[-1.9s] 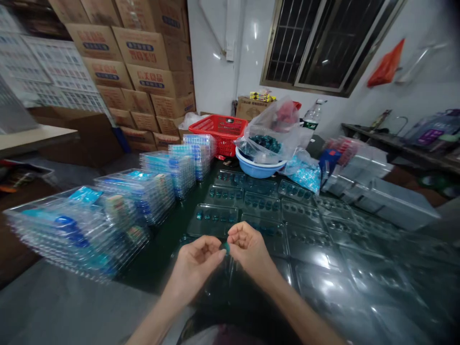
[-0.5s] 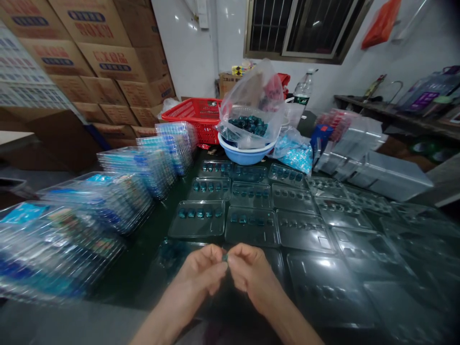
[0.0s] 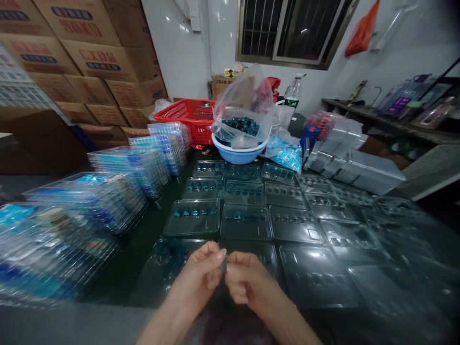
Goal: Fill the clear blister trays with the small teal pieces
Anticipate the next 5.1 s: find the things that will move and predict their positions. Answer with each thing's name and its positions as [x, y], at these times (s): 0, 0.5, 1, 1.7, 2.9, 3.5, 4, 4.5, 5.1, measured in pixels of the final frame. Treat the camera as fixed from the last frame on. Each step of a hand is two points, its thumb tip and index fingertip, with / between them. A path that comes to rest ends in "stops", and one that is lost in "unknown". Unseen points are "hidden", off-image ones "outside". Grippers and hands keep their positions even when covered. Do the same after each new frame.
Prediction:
small teal piece: [225, 263] [231, 254] [240, 252] [263, 213] [262, 214] stops
small teal piece: hidden hidden hidden hidden hidden hidden [184, 240] [182, 234] [208, 222]
left hand: [224, 251]/[218, 255] [227, 251]/[228, 247] [238, 250]/[238, 243] [212, 237]/[216, 232] [161, 238]/[159, 230] [169, 251]/[176, 239] [178, 239]/[178, 239] [187, 240]/[188, 225] [178, 237]/[184, 227]
right hand: [229, 268]/[234, 270] [232, 267]/[232, 250] [241, 258]/[239, 257] [267, 214]/[262, 212] [267, 215]/[261, 212] [257, 223]/[250, 213] [190, 248]/[185, 233] [189, 231]/[188, 233] [218, 205]/[216, 206]

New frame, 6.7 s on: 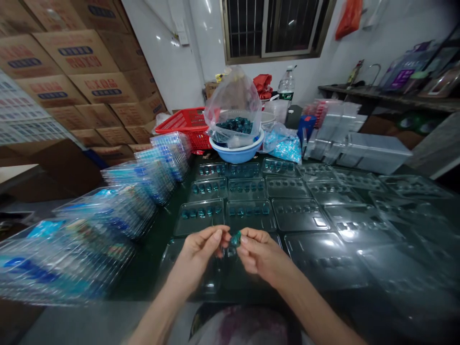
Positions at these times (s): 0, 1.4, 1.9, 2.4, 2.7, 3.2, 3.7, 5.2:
small teal piece: [236, 240] [234, 253] hidden hidden hidden [231, 251] stops
small teal piece: hidden hidden hidden [206, 235] [216, 237] [229, 236] [234, 242] [251, 260]
left hand: [224, 236]/[231, 232] [191, 231]/[191, 225] [199, 246]/[206, 237] [203, 241]/[204, 236] [216, 243]/[214, 234] [229, 243]/[227, 233] [237, 249]/[236, 244] [248, 256]/[247, 266]
right hand: [242, 238]/[244, 246] [235, 246]/[233, 246] [233, 255]/[232, 258] [213, 242]/[206, 231] [219, 244]/[217, 241] [234, 241]/[228, 233] [238, 245]/[239, 247] [256, 263]/[253, 265]

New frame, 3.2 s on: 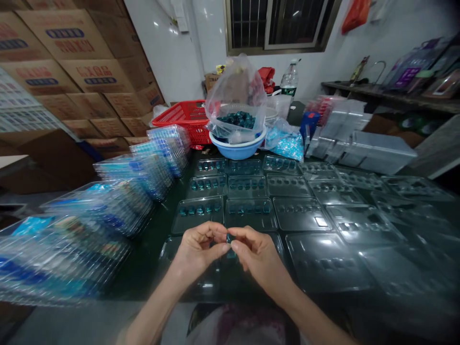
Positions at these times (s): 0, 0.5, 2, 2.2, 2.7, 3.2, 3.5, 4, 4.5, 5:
small teal piece: [229, 238] [235, 244] [253, 262] [257, 242] hidden hidden hidden [241, 250] stops
small teal piece: hidden hidden hidden hidden hidden [199, 241] [224, 253] [267, 245] [250, 250] [249, 250]
left hand: [230, 245]/[228, 234] [238, 251]/[237, 246] [250, 258]/[248, 269] [213, 243]/[215, 235] [187, 255]/[189, 240] [205, 244]/[206, 243] [222, 253]/[223, 260] [217, 230]/[219, 230] [178, 240]/[179, 237] [180, 245]/[181, 235]
right hand: [235, 243]/[228, 233] [240, 246]/[240, 249] [257, 266]/[254, 268] [259, 249]/[255, 245] [243, 250]/[239, 255] [239, 248]/[230, 234] [232, 259]/[221, 250] [271, 248]/[263, 241] [256, 249]/[249, 248] [257, 249]/[249, 247]

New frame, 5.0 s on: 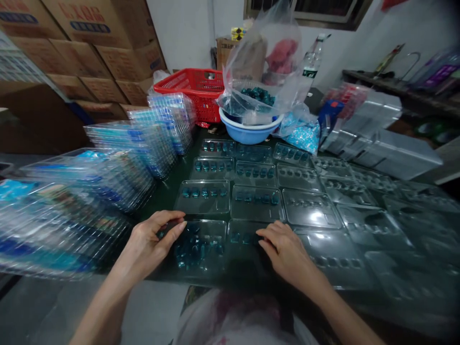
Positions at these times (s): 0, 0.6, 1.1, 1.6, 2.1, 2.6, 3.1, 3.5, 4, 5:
small teal piece: hidden [182, 230] [180, 222] [244, 243] [244, 244] [248, 251] [249, 245] [254, 243] [257, 240] [272, 250]
left hand: [183, 228]/[184, 217] [181, 231]/[185, 223] [178, 225]/[183, 219] [244, 241]/[244, 237] [245, 252]/[250, 238] [242, 254]/[255, 242] [240, 252]/[255, 242] [244, 253]/[254, 247] [250, 240]/[254, 239] [267, 241]/[270, 256]
right hand: [265, 240]/[256, 236] [266, 238]/[256, 236] [266, 235]/[257, 222] [245, 254]/[243, 254] [251, 253]/[249, 252] [254, 255]/[252, 250] [252, 250]/[256, 250] [256, 250]/[260, 248] [262, 245]/[259, 243] [277, 256]/[275, 255]

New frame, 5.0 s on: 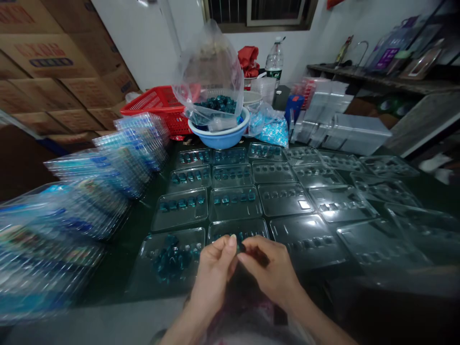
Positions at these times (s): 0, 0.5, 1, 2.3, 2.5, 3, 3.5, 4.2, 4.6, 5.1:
small teal piece: [241, 247] [251, 235] [247, 238] hidden hidden hidden hidden hidden [251, 237] [251, 237]
small teal piece: hidden hidden hidden [224, 240] [229, 243] [236, 249] [242, 250] [256, 241] [266, 235] [262, 236]
left hand: [235, 240]/[240, 254] [165, 237]/[162, 227] [160, 245]/[162, 239] [227, 245]/[228, 241] [234, 255]/[233, 243] [232, 247]/[227, 259] [235, 240]/[230, 246] [254, 231]/[253, 229] [189, 228]/[188, 217] [153, 250]/[150, 240]
right hand: [246, 252]/[244, 252] [261, 238]/[256, 243] [259, 241]/[248, 242] [233, 244]/[232, 250] [237, 242]/[238, 248] [241, 250]/[244, 256] [251, 250]/[251, 238] [262, 246]/[258, 242] [274, 239]/[267, 236] [267, 237]/[259, 237]

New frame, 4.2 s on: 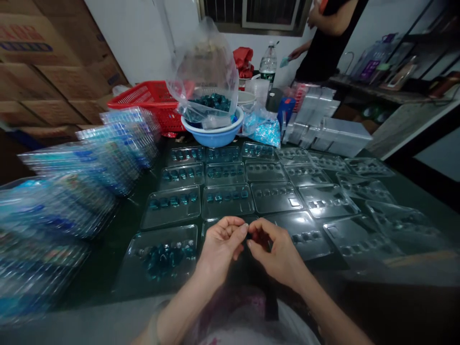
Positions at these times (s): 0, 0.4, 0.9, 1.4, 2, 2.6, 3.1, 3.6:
small teal piece: [248, 236] [257, 231] [254, 232] [249, 233] [249, 233] hidden hidden hidden
small teal piece: hidden hidden hidden hidden [191, 233] [220, 237] [258, 204] [234, 225]
left hand: [247, 226]/[246, 224] [181, 223]/[180, 213] [142, 248]/[139, 238] [148, 264]/[150, 254] [183, 230]/[187, 223] [215, 238]/[220, 232] [208, 262]/[205, 277] [231, 230]/[225, 233]
right hand: [254, 241]/[250, 237] [265, 234]/[258, 231] [258, 233]/[251, 233] [250, 235]/[241, 216] [194, 241]/[188, 235] [225, 234]/[222, 242] [262, 205]/[258, 206] [240, 226]/[234, 228]

